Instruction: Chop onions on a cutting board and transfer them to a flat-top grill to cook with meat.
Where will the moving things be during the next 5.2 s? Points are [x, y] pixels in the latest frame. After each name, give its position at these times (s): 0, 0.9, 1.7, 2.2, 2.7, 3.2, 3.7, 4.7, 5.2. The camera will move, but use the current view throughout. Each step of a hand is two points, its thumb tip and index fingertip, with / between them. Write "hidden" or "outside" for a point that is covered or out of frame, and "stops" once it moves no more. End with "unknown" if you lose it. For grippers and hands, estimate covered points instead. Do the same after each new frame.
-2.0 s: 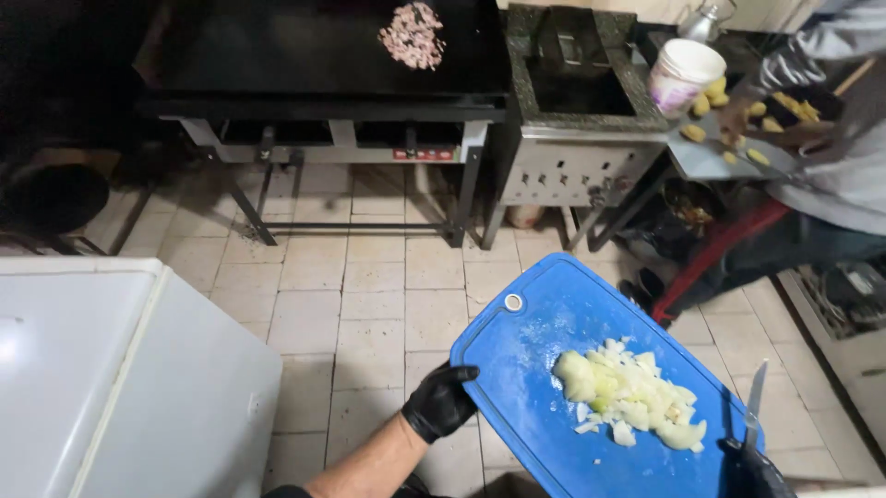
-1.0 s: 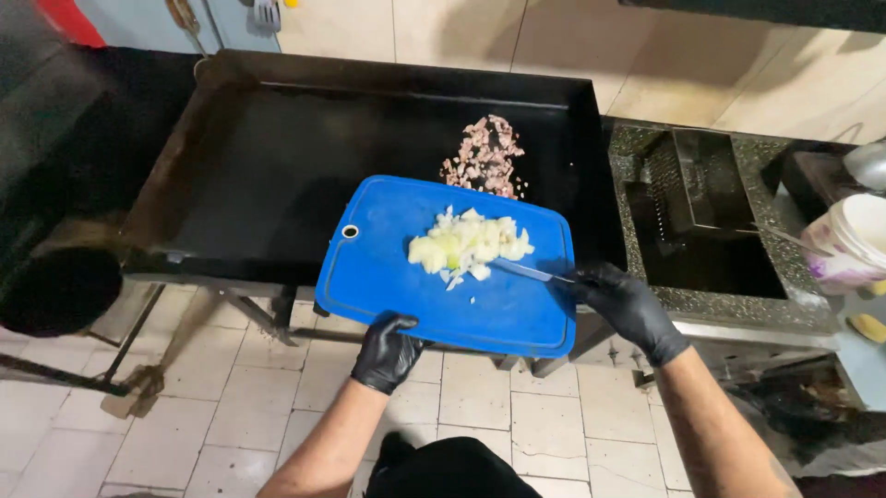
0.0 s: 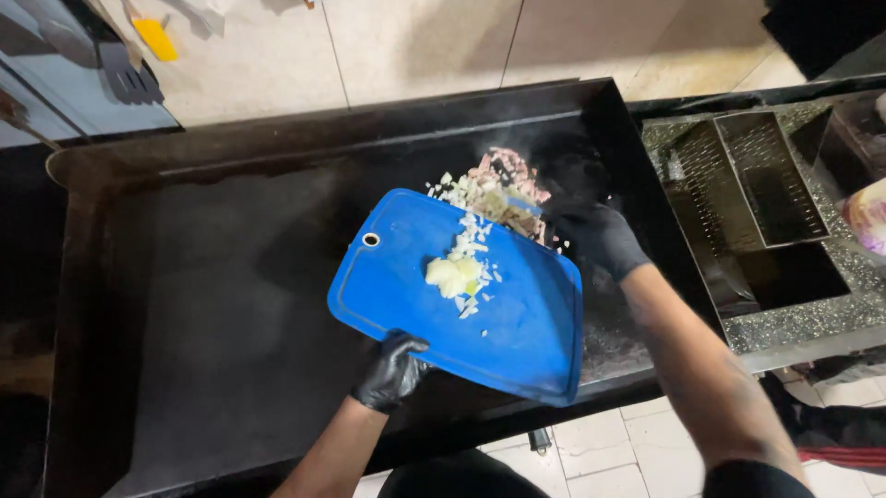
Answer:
blue cutting board: [460, 296] [473, 320] [444, 333] [439, 327] [430, 327] [387, 349] [384, 322] [445, 253] [370, 256]
black-handled knife: [537, 212] [517, 242] [507, 254] [484, 308] [509, 266] [525, 207] [532, 183] [525, 235] [493, 252]
pile of chopped onion: [468, 256] [500, 207] [486, 221] [486, 221] [486, 221] [489, 214] [489, 193] [508, 171] [508, 171]
left hand: [417, 339]/[420, 337] [428, 365]/[430, 367] [396, 384]/[403, 391] [395, 377]/[400, 381] [385, 380]/[389, 383] [342, 417]/[349, 416] [331, 405]/[336, 403] [408, 304]/[409, 308] [346, 312]/[349, 325]
right hand: [553, 229]/[544, 220] [535, 260]/[536, 252] [531, 278]/[529, 265] [510, 323]/[501, 310] [533, 275]/[527, 265] [531, 211]/[532, 209] [536, 181]/[535, 178] [544, 252]/[541, 237] [535, 270]/[526, 260]

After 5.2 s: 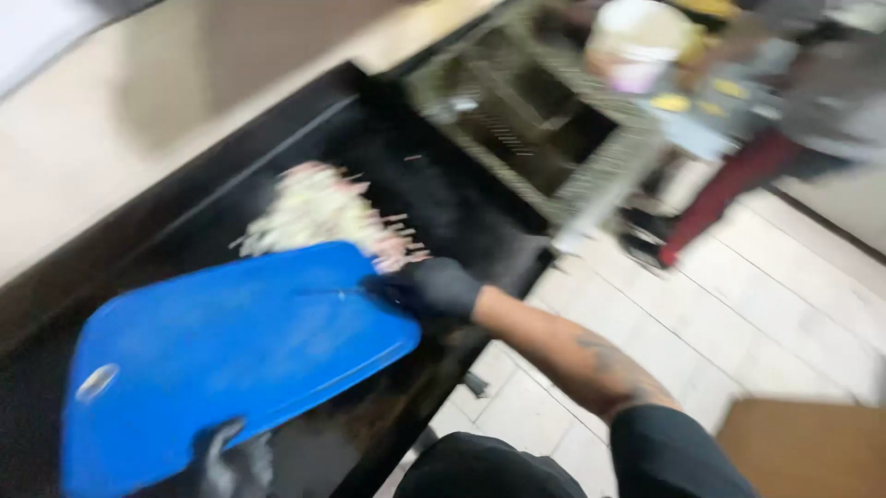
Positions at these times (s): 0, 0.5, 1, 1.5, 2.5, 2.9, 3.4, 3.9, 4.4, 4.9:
blue cutting board: [228, 360] [404, 272] [818, 470] outside outside stops
black-handled knife: [353, 290] [615, 381] outside outside outside outside outside outside outside outside
left hand: [234, 432]/[245, 442] [401, 348]/[406, 325] [743, 466]/[765, 472] outside outside outside outside outside outside outside
right hand: [400, 287]/[388, 281] [640, 413]/[621, 412] outside outside outside outside outside outside outside outside

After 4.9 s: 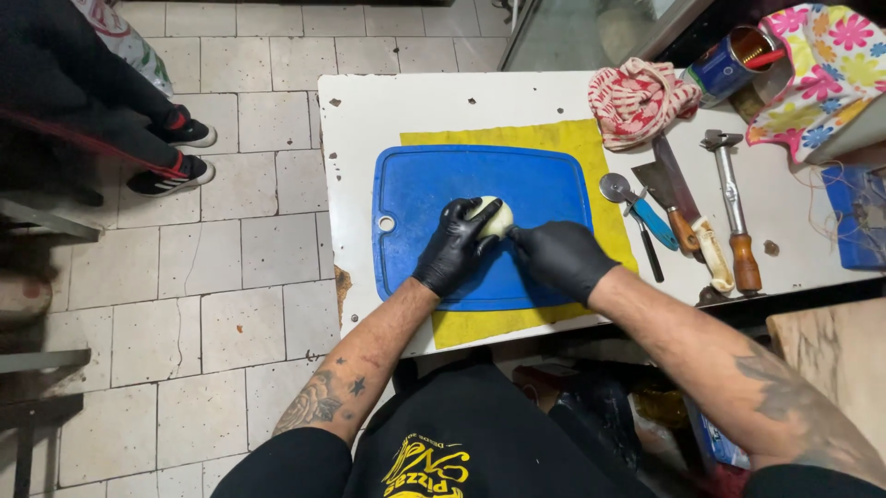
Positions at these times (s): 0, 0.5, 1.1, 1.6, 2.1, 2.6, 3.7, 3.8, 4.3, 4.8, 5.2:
black-handled knife: [504, 232] [500, 248] [570, 254] [592, 270] [566, 263] [536, 262] [528, 256] [526, 257] [559, 294] [538, 268] [542, 262]
peeled onion: [490, 217] [492, 220] [525, 209] [528, 203] [518, 231] [508, 241] [510, 241] [508, 241] [517, 254] [517, 242] [511, 242]
peeled onion half: hidden hidden [469, 191] [450, 189] stops
left hand: [496, 240]/[498, 202] [493, 242]/[495, 204] [465, 201]/[471, 169] [535, 218]/[533, 185] [517, 250]/[517, 216] [498, 257]/[519, 215] [499, 254]/[526, 229] [499, 253]/[522, 236] [525, 282]/[522, 231] [524, 255]/[520, 227] [510, 256]/[512, 222]
right hand: [522, 254]/[514, 244] [506, 282]/[499, 250] [579, 292]/[577, 269] [596, 307]/[598, 284] [569, 297]/[573, 274] [547, 302]/[545, 270] [535, 290]/[529, 257] [533, 294]/[527, 259] [572, 343]/[570, 313] [547, 310]/[548, 281] [547, 305]/[549, 275]

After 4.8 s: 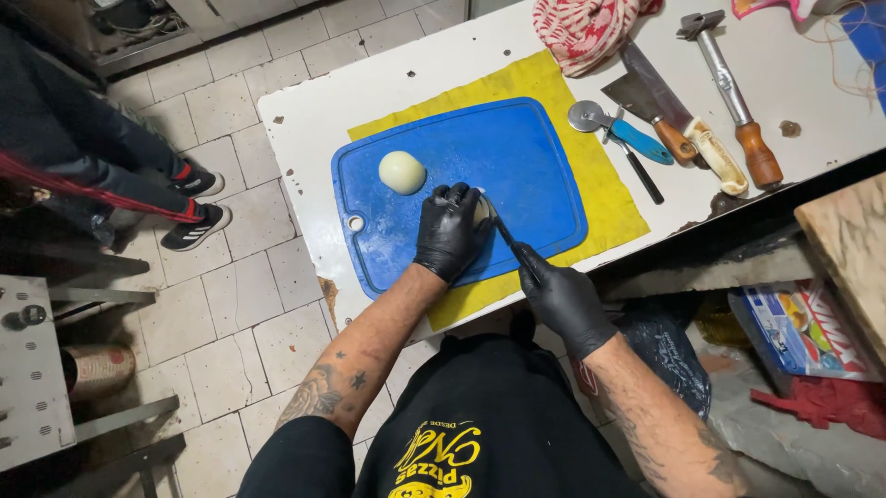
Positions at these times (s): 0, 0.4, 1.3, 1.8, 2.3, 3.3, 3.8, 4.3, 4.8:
black-handled knife: [504, 232] [506, 226] [494, 258] [488, 232] [486, 254] [489, 270] [476, 233] [482, 264] [475, 234]
left hand: [490, 223]/[477, 196] [474, 228]/[466, 194] [463, 234]/[470, 203] [466, 236]/[461, 207] [462, 234]/[457, 206] [460, 240]/[455, 210] stops
right hand: [523, 273]/[518, 243] [521, 269]/[517, 238] [520, 301]/[507, 265] [506, 271]/[492, 233] [510, 302]/[498, 263] [522, 318]/[503, 275] [498, 276]/[483, 234] [512, 310]/[495, 271] [496, 277]/[480, 236]

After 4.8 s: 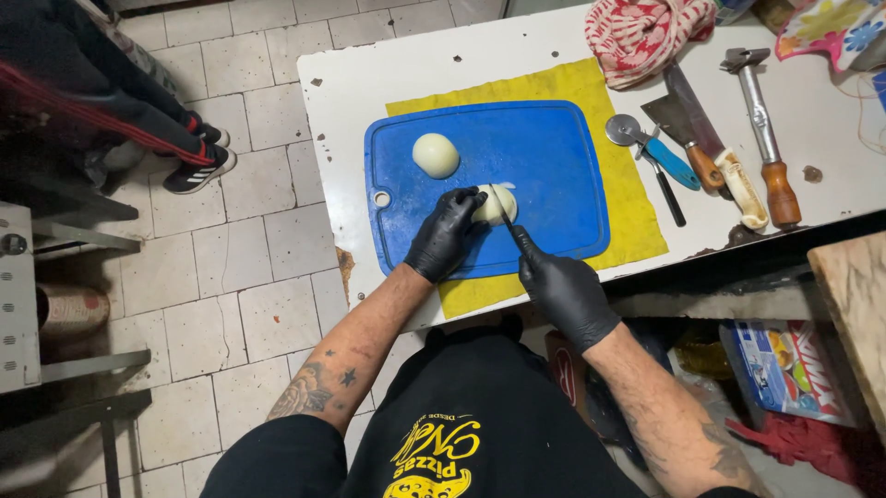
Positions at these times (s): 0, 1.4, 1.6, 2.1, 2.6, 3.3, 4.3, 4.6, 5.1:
black-handled knife: [508, 221] [492, 211] [496, 233] [502, 225] [488, 215] [497, 222] [489, 242] [566, 256] [562, 235]
left hand: [482, 228]/[482, 197] [479, 227]/[477, 198] [479, 226]/[477, 198] [479, 228]/[477, 201] [474, 225]/[473, 197] [475, 222]/[473, 200] [468, 219]/[468, 200] [485, 206]/[521, 180] [509, 250]/[490, 183]
right hand: [522, 267]/[513, 224] [503, 254]/[493, 216] [513, 279]/[502, 238] [519, 270]/[508, 225] [498, 258]/[489, 216] [513, 268]/[503, 221] [502, 291]/[496, 246] [567, 314]/[569, 273] [566, 284]/[568, 249]

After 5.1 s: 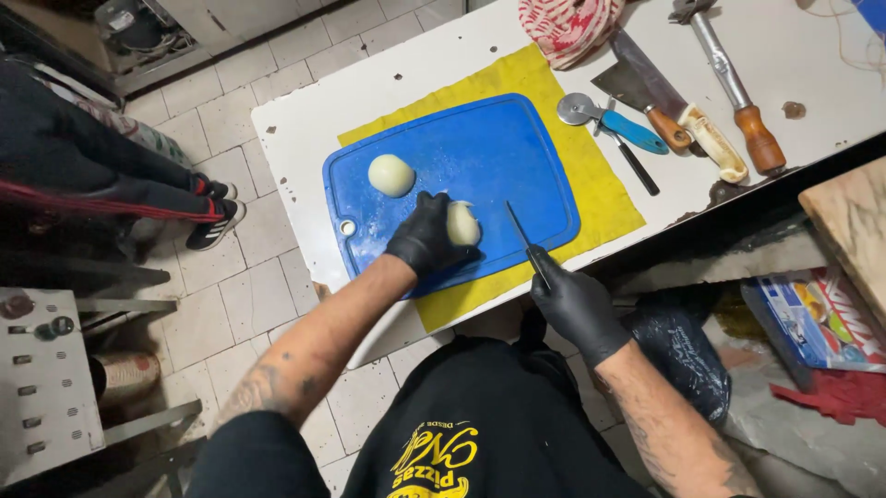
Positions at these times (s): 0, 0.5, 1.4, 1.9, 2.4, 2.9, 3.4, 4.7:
black-handled knife: [523, 235] [482, 220] [475, 217] [480, 228] [467, 223] [468, 225] [465, 225] [460, 215]
left hand: [476, 258]/[448, 196] [469, 248]/[444, 188] [466, 239]/[445, 194] [466, 241]/[444, 199] [462, 240]/[443, 197] stops
right hand: [535, 283]/[532, 248] [502, 257]/[488, 224] [499, 258]/[479, 222] [505, 275]/[487, 236] [484, 259]/[470, 228] [501, 272]/[481, 231] [489, 269]/[472, 229] [486, 251]/[465, 222]

